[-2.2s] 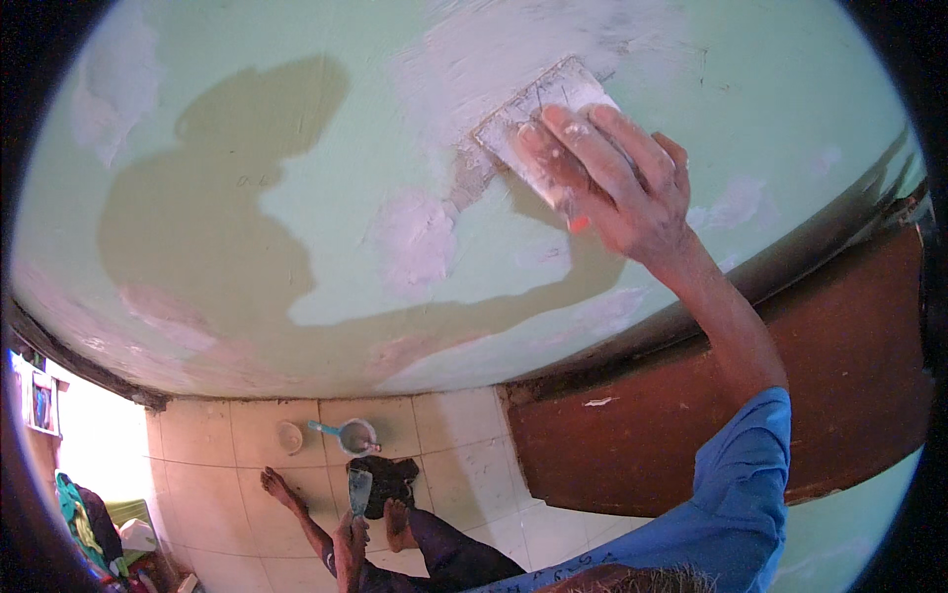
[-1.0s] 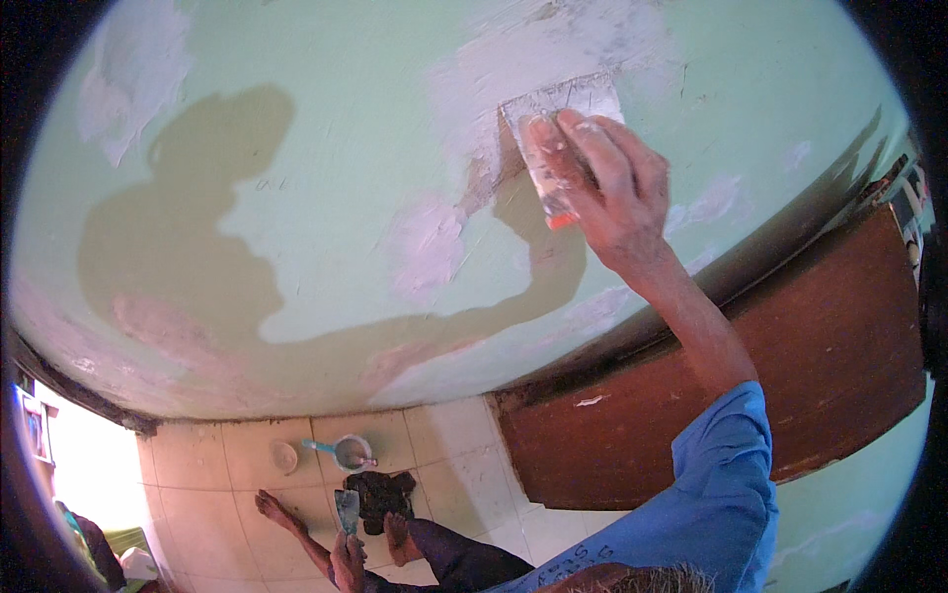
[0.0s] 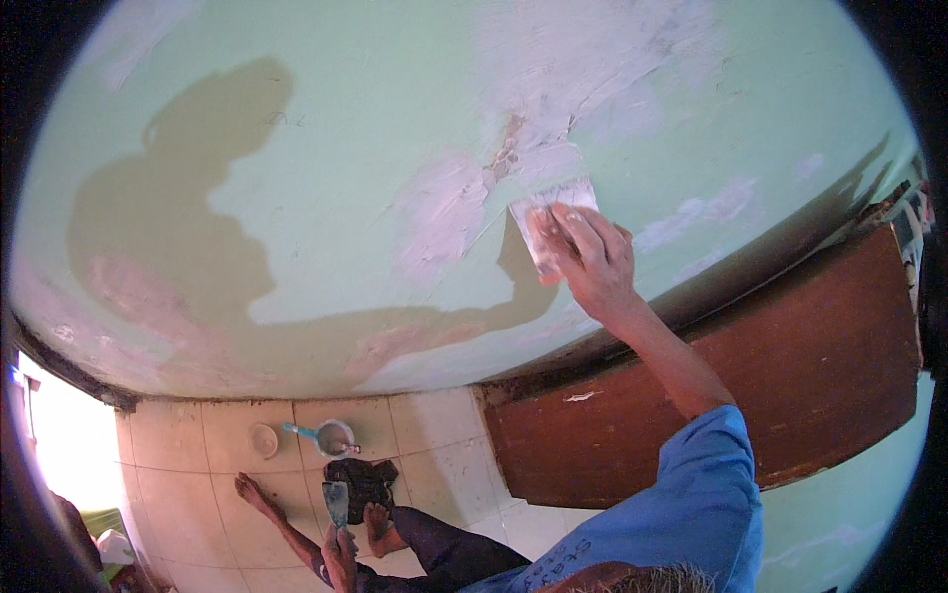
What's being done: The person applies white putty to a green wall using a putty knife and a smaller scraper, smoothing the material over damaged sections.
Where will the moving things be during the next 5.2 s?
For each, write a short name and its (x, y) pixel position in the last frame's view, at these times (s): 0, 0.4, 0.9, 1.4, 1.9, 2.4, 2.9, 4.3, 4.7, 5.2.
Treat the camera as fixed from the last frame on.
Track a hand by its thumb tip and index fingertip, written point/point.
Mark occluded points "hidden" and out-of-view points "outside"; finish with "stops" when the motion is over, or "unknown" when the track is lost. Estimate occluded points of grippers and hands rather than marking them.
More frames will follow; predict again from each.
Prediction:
wide putty knife with orange grip: (552, 222) (573, 199) (597, 198) (555, 214) (579, 177) (543, 181) (562, 162) (557, 202) (575, 225) (587, 208)
metal scraper with teal handle: (338, 506) (339, 501) (335, 495) (342, 498) (347, 494) (340, 499) (339, 494) (338, 500) (346, 494) (291, 530)
left hand: (341, 532)/(343, 527) (339, 529)/(340, 520) (339, 523)/(339, 515) (343, 524)/(348, 520) (348, 522)/(351, 516) (344, 524)/(347, 517) (343, 521)/(348, 515) (345, 527)/(345, 520) (349, 521)/(353, 517) (302, 556)/(310, 554)
right hand: (558, 245)/(546, 219) (567, 221)/(563, 191) (599, 218)/(585, 195) (559, 234)/(548, 201) (591, 209)/(561, 183) (549, 204)/(531, 163) (568, 196)/(535, 173) (548, 214)/(532, 206) (591, 237)/(564, 214) (576, 227)/(611, 186)

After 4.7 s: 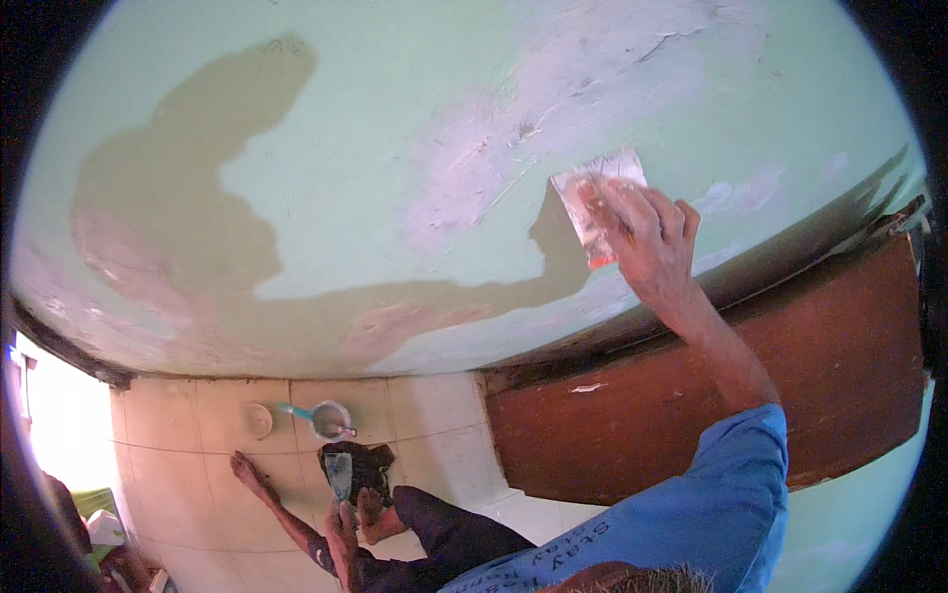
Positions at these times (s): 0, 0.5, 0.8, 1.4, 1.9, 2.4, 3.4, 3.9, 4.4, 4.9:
wide putty knife with orange grip: (598, 200) (613, 179) (503, 201) (525, 246) (532, 310) (496, 295) (459, 183) (439, 279) (465, 315) (657, 207)
metal scraper with teal handle: (341, 479) (280, 514) (231, 512) (191, 484) (181, 465) (181, 456) (175, 448) (178, 442) (181, 441) (186, 443)
left hand: (343, 507)/(347, 503) (290, 542)/(299, 540) (233, 543)/(246, 549) (185, 516)/(195, 525) (165, 497)/(173, 507) (161, 489)/(167, 501) (156, 479)/(163, 489) (155, 473)/(162, 485) (160, 472)/(166, 482) (163, 473)/(169, 486)
right hand: (613, 215)/(588, 186) (601, 200)/(640, 157) (483, 227)/(519, 172) (487, 272)/(576, 241) (480, 312)/(554, 300) (434, 309)/(559, 279) (391, 254)/(563, 180) (422, 301)/(487, 265) (430, 320)/(479, 300) (584, 244)/(697, 210)

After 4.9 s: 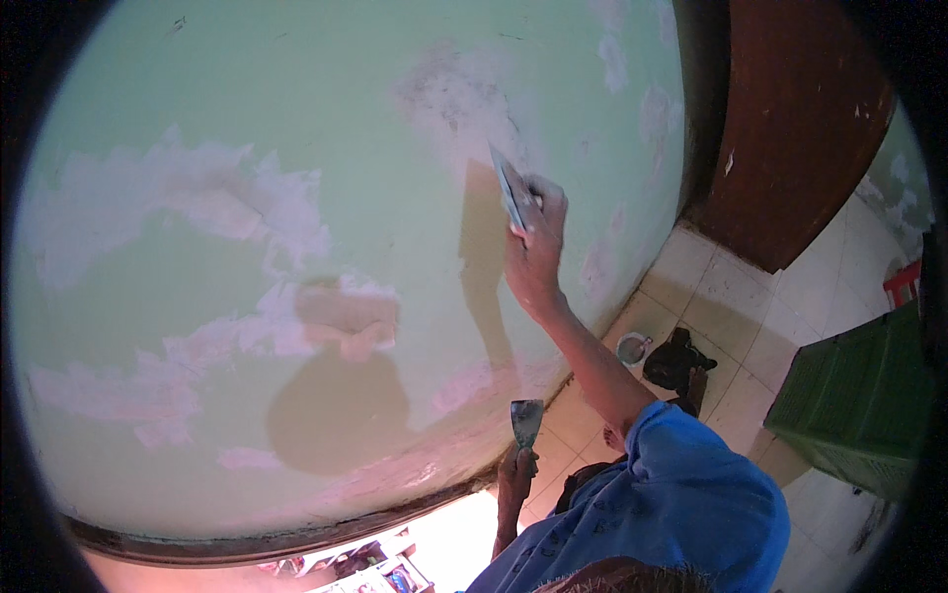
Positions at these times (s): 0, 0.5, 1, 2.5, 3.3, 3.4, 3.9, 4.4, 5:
wide putty knife with orange grip: (508, 190) (471, 232) (454, 185) (504, 201) (484, 232) (486, 266) (516, 384) (601, 296) (526, 91)
metal scraper with teal handle: (526, 425) (524, 419) (521, 419) (527, 424) (518, 416) (514, 413) (464, 422) (458, 392) (488, 406)
left hand: (524, 450)/(533, 457) (523, 446)/(532, 447) (520, 446)/(530, 449) (527, 447)/(537, 448) (522, 442)/(532, 441) (514, 439)/(525, 435) (445, 431)/(477, 426) (449, 432)/(459, 409) (489, 434)/(486, 406)
right hand: (514, 224)/(512, 176) (481, 253)/(475, 198) (468, 216)/(449, 154) (514, 231)/(503, 193) (491, 252)/(483, 212) (495, 283)/(482, 252) (531, 391)/(488, 373) (596, 327)/(585, 308) (515, 130)/(528, 81)

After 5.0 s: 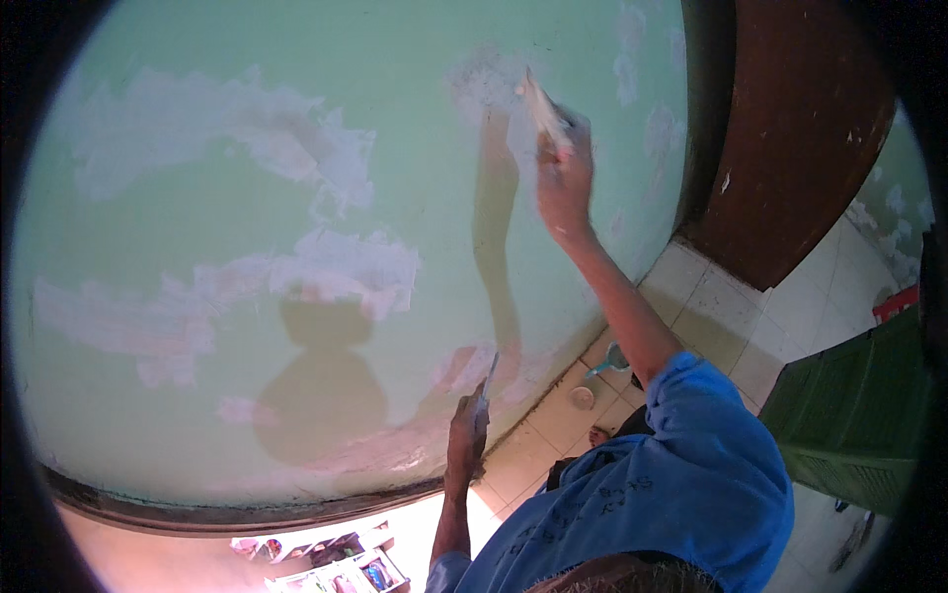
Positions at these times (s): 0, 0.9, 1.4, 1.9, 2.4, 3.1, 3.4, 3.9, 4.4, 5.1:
wide putty knife with orange grip: (545, 114) (461, 171) (562, 106) (462, 163) (499, 151) (479, 176) (495, 131) (510, 166) (529, 129) (449, 209)
metal scraper with teal handle: (486, 384) (477, 402) (482, 405) (482, 406) (484, 414) (487, 414) (487, 421) (493, 422) (513, 420) (501, 427)
left hand: (486, 409)/(484, 384) (479, 428)/(475, 408) (480, 432)/(479, 416) (481, 433)/(479, 413) (485, 441)/(484, 427) (483, 443)/(481, 425) (485, 447)/(484, 429) (493, 448)/(498, 443) (514, 447)/(509, 429) (501, 453)/(502, 441)
right hand: (533, 145)/(548, 106) (470, 191)/(453, 153) (565, 122)/(555, 85) (475, 187)/(457, 148) (511, 179)/(490, 137) (488, 200)/(471, 166) (505, 143)/(488, 110) (522, 178)/(502, 165) (544, 141)/(515, 127) (462, 220)/(455, 178)

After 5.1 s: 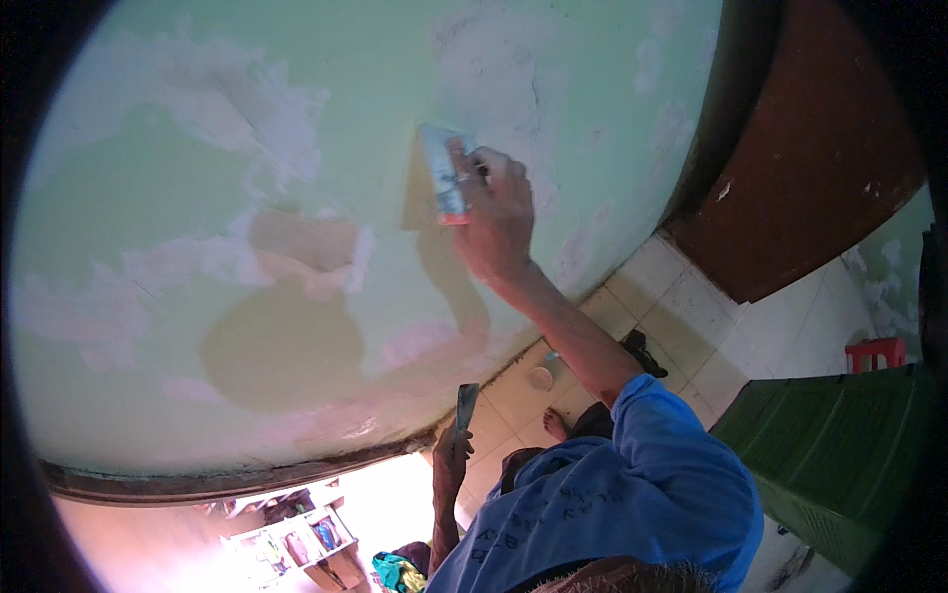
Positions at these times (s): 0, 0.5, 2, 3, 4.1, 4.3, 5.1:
wide putty knife with orange grip: (447, 172) (495, 180) (527, 115) (475, 41) (480, 68) (420, 51) (418, 68)
metal scraper with teal handle: (465, 409) (453, 412) (464, 414) (542, 421) (573, 419) (576, 410) (579, 405)
left hand: (463, 437)/(464, 424) (451, 437)/(457, 431) (463, 446)/(462, 429) (556, 452)/(547, 434) (586, 438)/(573, 425) (587, 434)/(575, 420) (591, 429)/(580, 417)
right hand: (460, 186)/(462, 136) (505, 194)/(493, 152) (539, 129)/(508, 132) (499, 47)/(450, 42) (500, 68)/(454, 74) (446, 47)/(396, 60) (444, 65)/(392, 82)

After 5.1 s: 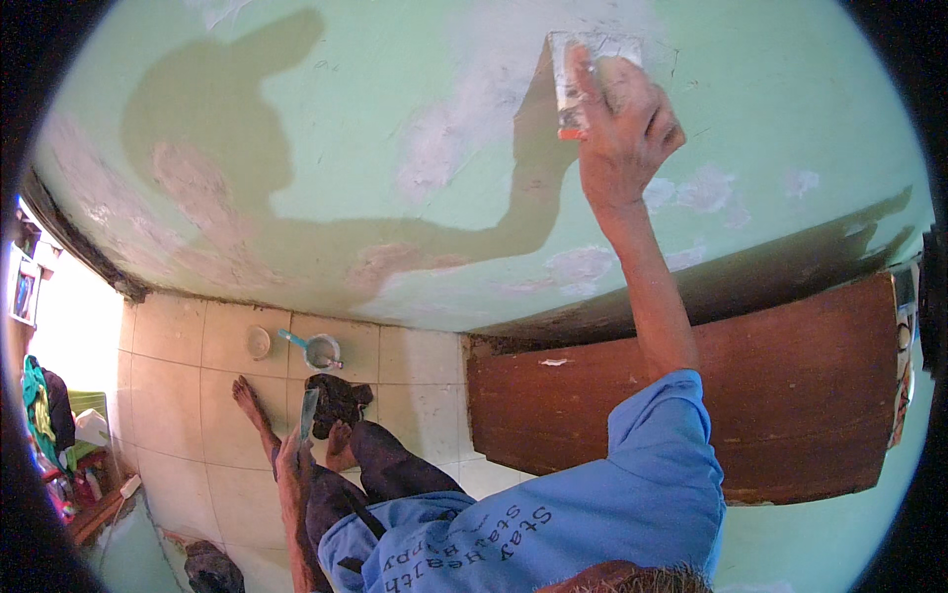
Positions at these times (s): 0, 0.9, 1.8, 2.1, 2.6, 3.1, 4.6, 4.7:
wide putty knife with orange grip: (591, 80) (603, 172) (570, 148) (627, 98) (543, 175) (545, 168) (568, 209) (573, 214)
metal scraper with teal handle: (308, 415) (313, 411) (320, 411) (316, 411) (313, 416) (319, 419) (302, 408) (293, 403)
right hand: (594, 101)/(576, 59) (609, 177)/(594, 144) (580, 158)/(553, 131) (627, 120)/(619, 79) (558, 188)/(533, 165) (556, 176)/(538, 146) (571, 222)/(571, 187) (579, 224)/(584, 188)

